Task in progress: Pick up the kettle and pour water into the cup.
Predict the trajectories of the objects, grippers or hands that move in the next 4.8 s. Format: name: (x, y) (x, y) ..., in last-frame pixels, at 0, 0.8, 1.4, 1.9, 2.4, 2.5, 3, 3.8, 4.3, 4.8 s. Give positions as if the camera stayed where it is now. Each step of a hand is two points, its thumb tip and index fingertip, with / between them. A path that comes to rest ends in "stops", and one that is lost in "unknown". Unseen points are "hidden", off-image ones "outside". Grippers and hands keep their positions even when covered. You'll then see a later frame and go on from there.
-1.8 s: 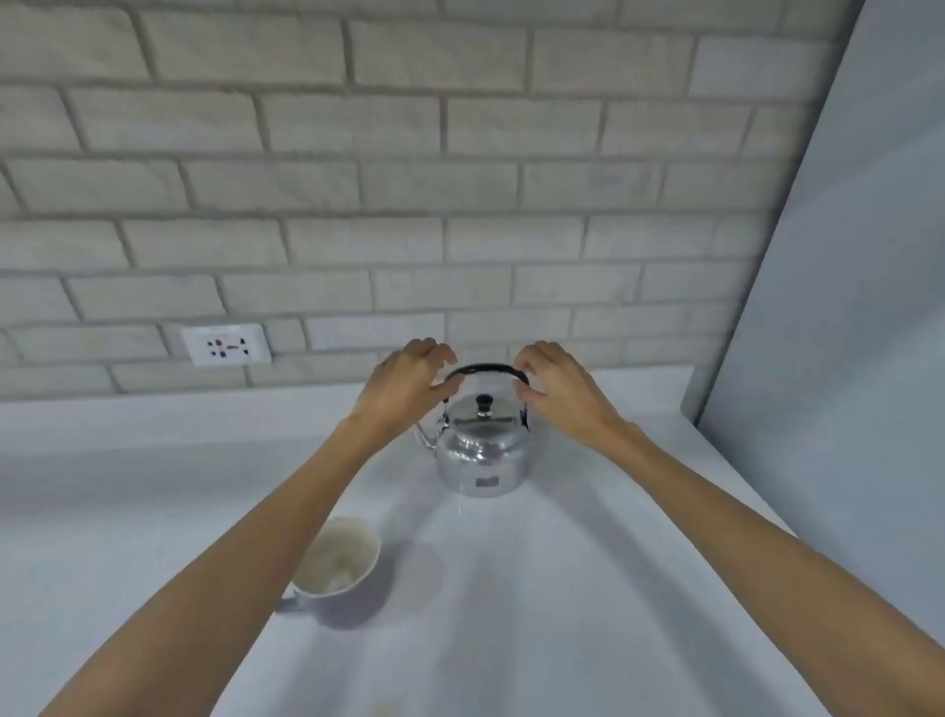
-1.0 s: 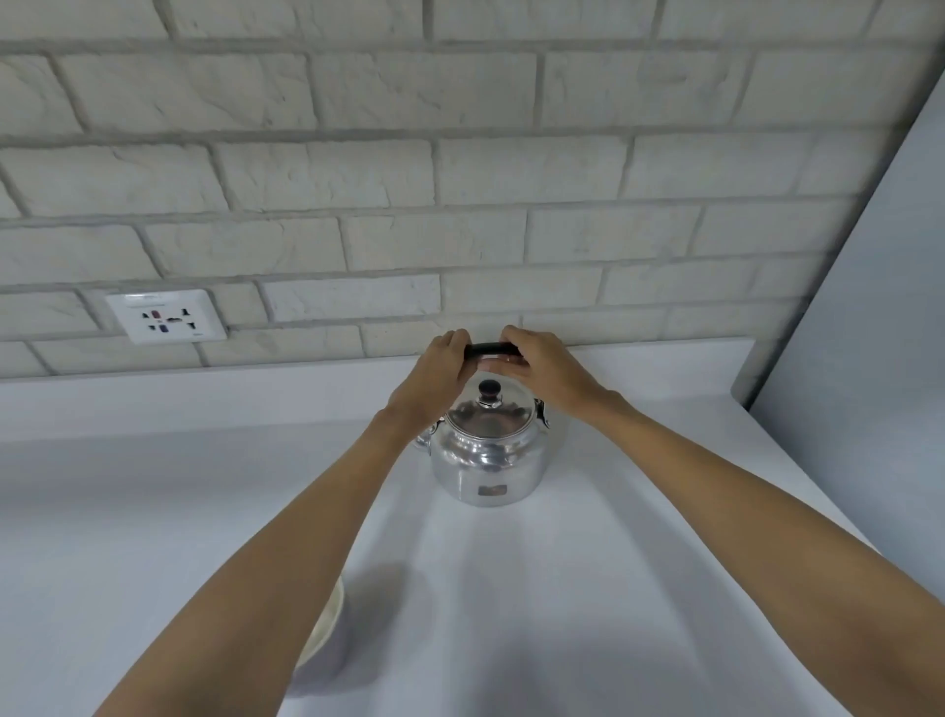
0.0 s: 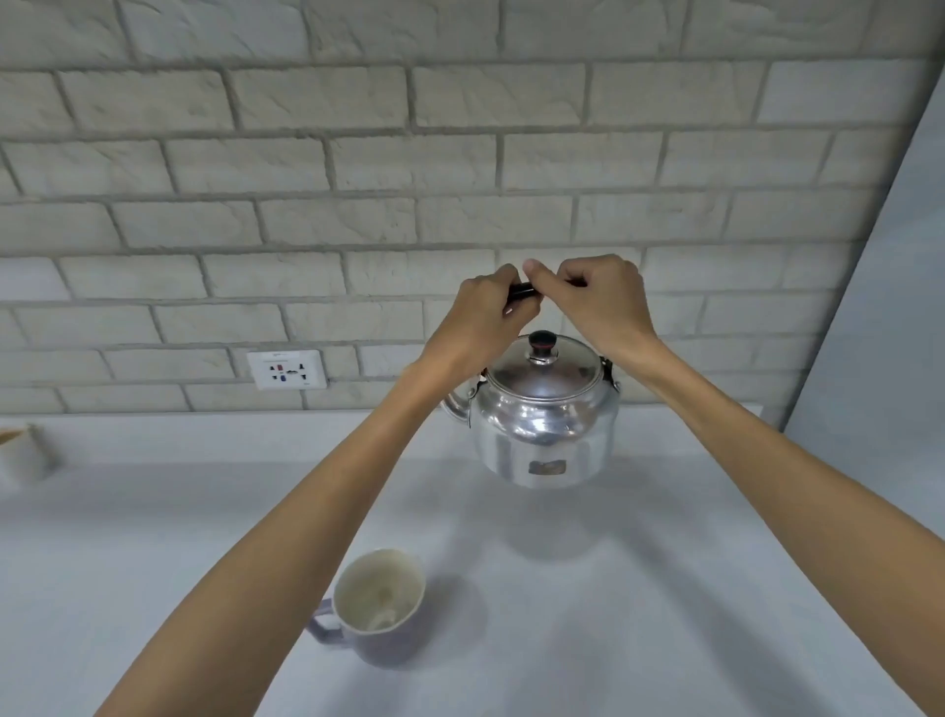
silver kettle with black handle: (543, 411) (521, 555) (512, 563) (516, 555) (517, 555) (519, 554) (529, 550) (530, 537) (522, 533) (508, 544)
left hand: (529, 295)/(517, 312) (326, 528)/(347, 549) (314, 594)/(316, 640) (316, 583)/(337, 617) (316, 586)/(336, 619) (315, 585)/(335, 618) (316, 587)/(326, 625) (316, 588)/(325, 627) (316, 589)/(331, 625) (312, 582)/(329, 614)
right hand: (529, 260)/(577, 310) (445, 421)/(503, 443) (406, 453)/(465, 465) (406, 445)/(469, 451) (403, 446)/(466, 450) (405, 447)/(467, 450) (406, 445)/(471, 449) (399, 437)/(464, 437) (386, 436)/(452, 426) (433, 382)/(509, 399)

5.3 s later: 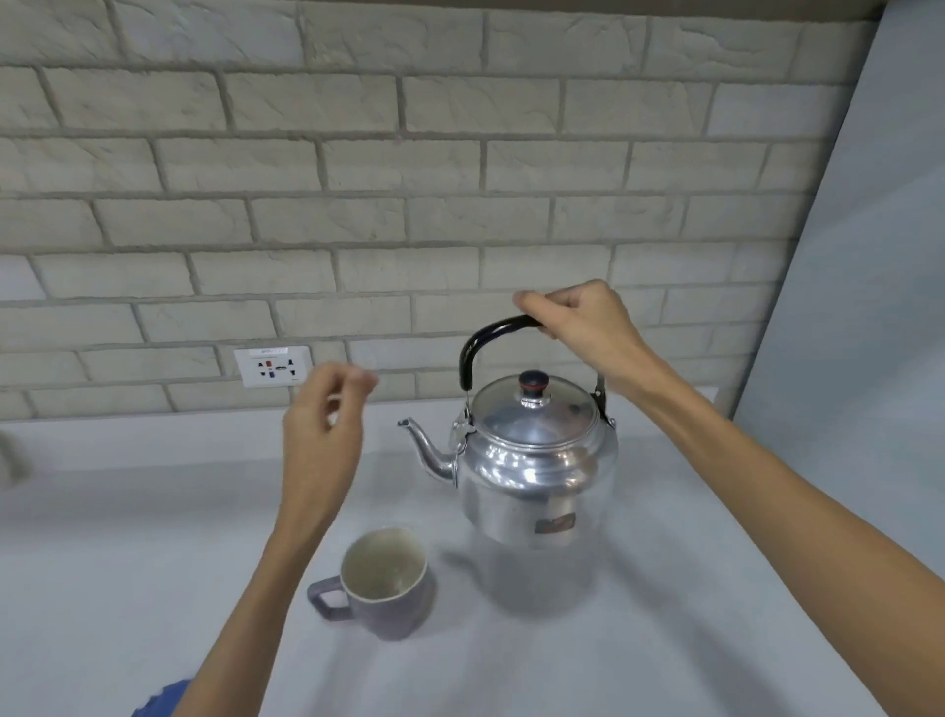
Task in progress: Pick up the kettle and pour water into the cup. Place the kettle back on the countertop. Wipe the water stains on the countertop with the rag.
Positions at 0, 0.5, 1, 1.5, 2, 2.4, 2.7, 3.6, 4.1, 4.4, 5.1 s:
silver kettle with black handle: (534, 455) (535, 519) (521, 493) (511, 467) stops
folded blue rag: (162, 701) (162, 701) (162, 701) (162, 701) (162, 701) (162, 701) (162, 701) outside outside outside outside
left hand: (361, 372)/(381, 384) (518, 400)/(526, 436) (498, 403)/(505, 423) (494, 378)/(503, 403) (494, 380)/(506, 395) (471, 403)/(472, 401) (310, 636)/(325, 624) outside outside outside/(301, 697) outside/(292, 703)
right hand: (515, 297)/(554, 341) (532, 401)/(553, 436) (522, 401)/(543, 422) (515, 383)/(528, 402) (515, 373)/(520, 402) (496, 372)/(497, 386) (343, 593)/(342, 611) (336, 696)/(321, 691) outside/(343, 671) outside outside

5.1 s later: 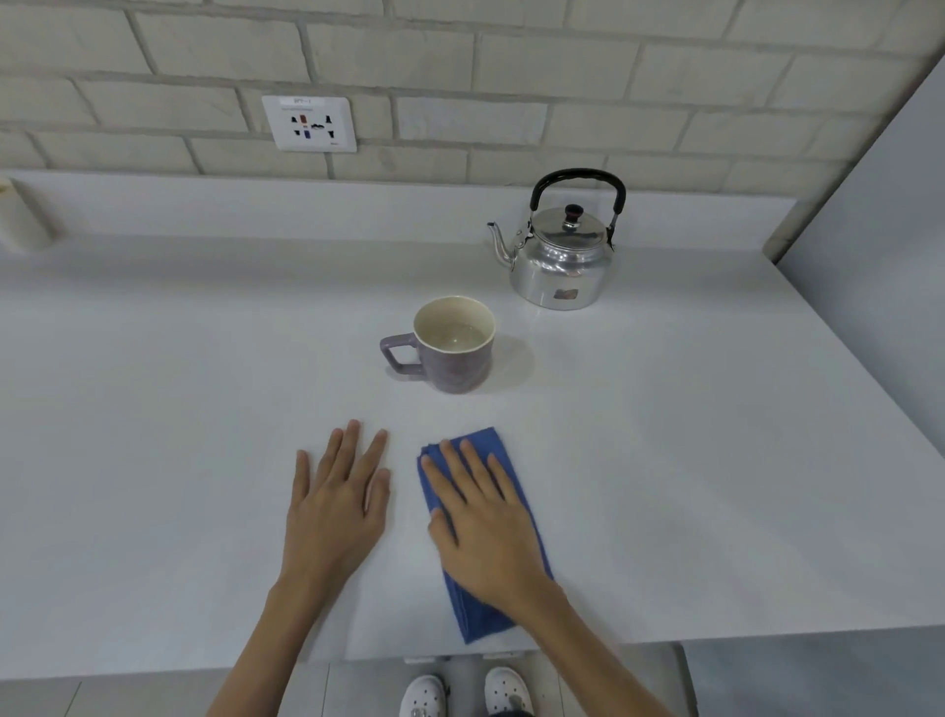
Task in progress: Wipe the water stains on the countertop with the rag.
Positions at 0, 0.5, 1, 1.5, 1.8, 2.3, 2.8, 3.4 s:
folded blue rag: (483, 532) (579, 465) (519, 573) (469, 490) (491, 589) (380, 500) (340, 494) (305, 487)
left hand: (381, 472)/(377, 426) (384, 473)/(374, 423) (382, 472)/(374, 424) (376, 470)/(374, 426) (361, 474)/(367, 430) (320, 518)/(313, 488) (311, 577)/(292, 552) (309, 508)/(257, 502)
right hand: (437, 506)/(431, 452) (543, 439)/(542, 390) (484, 558)/(471, 498) (426, 466)/(422, 420) (450, 572)/(432, 516) (323, 468)/(337, 420) (322, 423)/(333, 412) (343, 398)/(330, 404)

